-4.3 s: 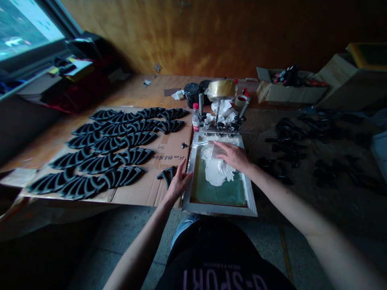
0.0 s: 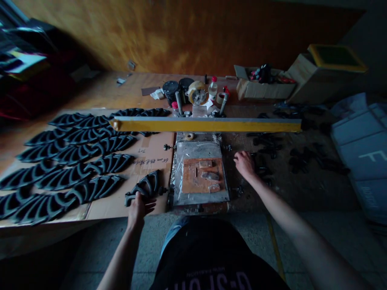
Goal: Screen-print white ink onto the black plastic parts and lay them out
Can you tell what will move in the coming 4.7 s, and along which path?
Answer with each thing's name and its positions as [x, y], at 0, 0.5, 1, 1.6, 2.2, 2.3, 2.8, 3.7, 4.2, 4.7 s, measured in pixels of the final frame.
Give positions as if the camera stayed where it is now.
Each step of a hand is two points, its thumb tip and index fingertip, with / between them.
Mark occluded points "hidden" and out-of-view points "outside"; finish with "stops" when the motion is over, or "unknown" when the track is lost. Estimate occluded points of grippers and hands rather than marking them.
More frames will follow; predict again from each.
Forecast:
hinged screen-printing frame: [206, 125] [206, 125] [202, 171] [200, 172] [201, 174] [201, 173] [225, 117] stops
small ink squeegee: [192, 117] [192, 117] [192, 117] [206, 175] [200, 147] [201, 139] stops
nested pair of black plastic parts: [153, 182] [153, 182] [153, 182] [153, 182] [153, 182] [153, 182] [153, 182] [147, 182] stops
black plastic handle part: [144, 188] [144, 188] [144, 188] [144, 188] [144, 188] [144, 188] [144, 188] [126, 194] [125, 190] [126, 189]
black plastic handle part: [134, 196] [131, 197] [125, 199] [125, 199] [125, 199] [125, 199] [125, 199] [121, 200] [120, 195] [120, 193]
black plastic handle part: [252, 160] [215, 165] hidden hidden hidden hidden [200, 171] [115, 209] [113, 202] [113, 201]
left hand: [144, 192]/[153, 196] [149, 169]/[152, 177] [159, 163]/[170, 161] [177, 179]/[175, 173] [172, 175]/[171, 167] [166, 168]/[171, 164] [157, 147]/[172, 147] [132, 201]/[141, 212] [131, 198]/[137, 209] [135, 200]/[131, 201]
right hand: [234, 162]/[233, 162] [220, 167]/[214, 163] [230, 152]/[226, 149] [212, 174]/[207, 179] [201, 150]/[196, 138] [211, 134]/[210, 122] [209, 170]/[212, 171] [152, 189]/[154, 184] stops

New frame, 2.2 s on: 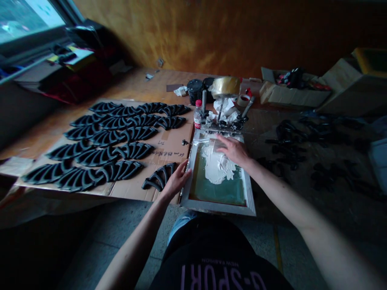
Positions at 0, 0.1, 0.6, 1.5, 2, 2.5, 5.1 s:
hinged screen-printing frame: [219, 173] [221, 172] [244, 120] stops
small ink squeegee: [220, 147] [223, 122] stops
black plastic handle part: [158, 178] [158, 178] [158, 178] [148, 180] [148, 176] [149, 176] hidden
black plastic handle part: [150, 184] [150, 184] [150, 184] [142, 185] [142, 180] [143, 179] hidden
black plastic handle part: hidden hidden [217, 170] [140, 192] [139, 186] [139, 185] hidden
left hand: [191, 170]/[189, 162] [188, 162]/[191, 159] [186, 141]/[197, 143] [149, 187]/[156, 199] [149, 185]/[152, 195] [152, 187]/[148, 187] [172, 165]/[168, 161]
right hand: [220, 149]/[217, 137] [233, 135]/[233, 124] [224, 171]/[227, 172] [168, 180]/[169, 175] [168, 180]/[170, 174] [167, 179]/[169, 173] [294, 175]/[296, 175]

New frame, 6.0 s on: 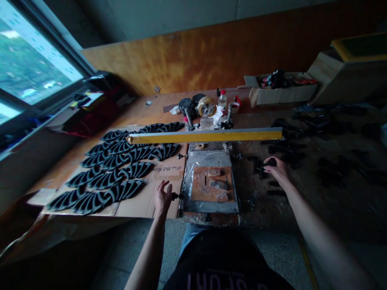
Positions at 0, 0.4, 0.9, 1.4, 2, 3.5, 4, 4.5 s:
hinged screen-printing frame: [207, 136] [207, 136] [209, 154] [210, 180] [211, 181] [210, 135] [224, 132] [216, 180]
small ink squeegee: [209, 133] [209, 133] [209, 133] [211, 154] [214, 180] [209, 123] [210, 139] [212, 154]
black plastic handle part: [266, 164] [210, 179] [210, 178] hidden hidden hidden [158, 190] [158, 190]
black plastic handle part: hidden [252, 168] [252, 168] [252, 168] [252, 168] [258, 166] [208, 180] hidden
left hand: [170, 185]/[170, 182] [171, 161]/[172, 158] [156, 147]/[173, 149] [186, 182]/[185, 175] [186, 183]/[186, 178] unknown
right hand: [261, 166]/[263, 162] [216, 182]/[208, 182] [204, 195]/[203, 186] [207, 159]/[205, 152] [214, 183]/[208, 186] [261, 168]/[264, 165] [212, 182]/[206, 179] [211, 160]/[210, 152]

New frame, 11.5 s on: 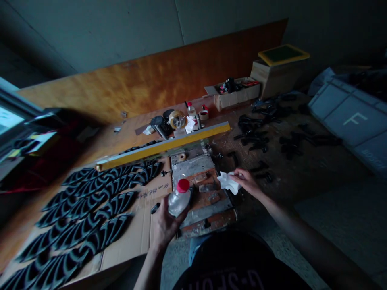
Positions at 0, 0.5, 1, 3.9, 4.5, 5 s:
black plastic handle part: [207, 187] [207, 187] [207, 187] [207, 187] [185, 210] [185, 209]
clear bottle with red cap: [179, 198] [218, 189] [223, 188] hidden hidden hidden
white tissue: [229, 182] [235, 184] [237, 184] [218, 202] [196, 197] [198, 203]
left hand: [184, 208]/[174, 197] [206, 195]/[210, 182] [208, 191]/[214, 182] [205, 200]/[206, 201] [188, 212]/[187, 205] [187, 211]/[188, 207]
right hand: [232, 177]/[234, 180] [239, 179]/[234, 175] [244, 176]/[238, 174] [206, 201]/[206, 194] [193, 196]/[189, 200] [190, 201]/[188, 205]

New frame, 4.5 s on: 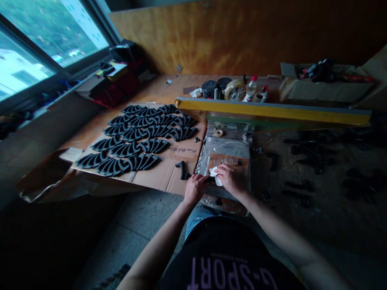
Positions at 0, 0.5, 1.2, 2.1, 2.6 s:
white tissue: [216, 175] [215, 181] [233, 174] [247, 124] [247, 124]
right hand: [218, 174]/[213, 175] [212, 176]/[209, 178] [231, 165]/[231, 165] [302, 119]/[310, 118] [298, 133]/[301, 130]

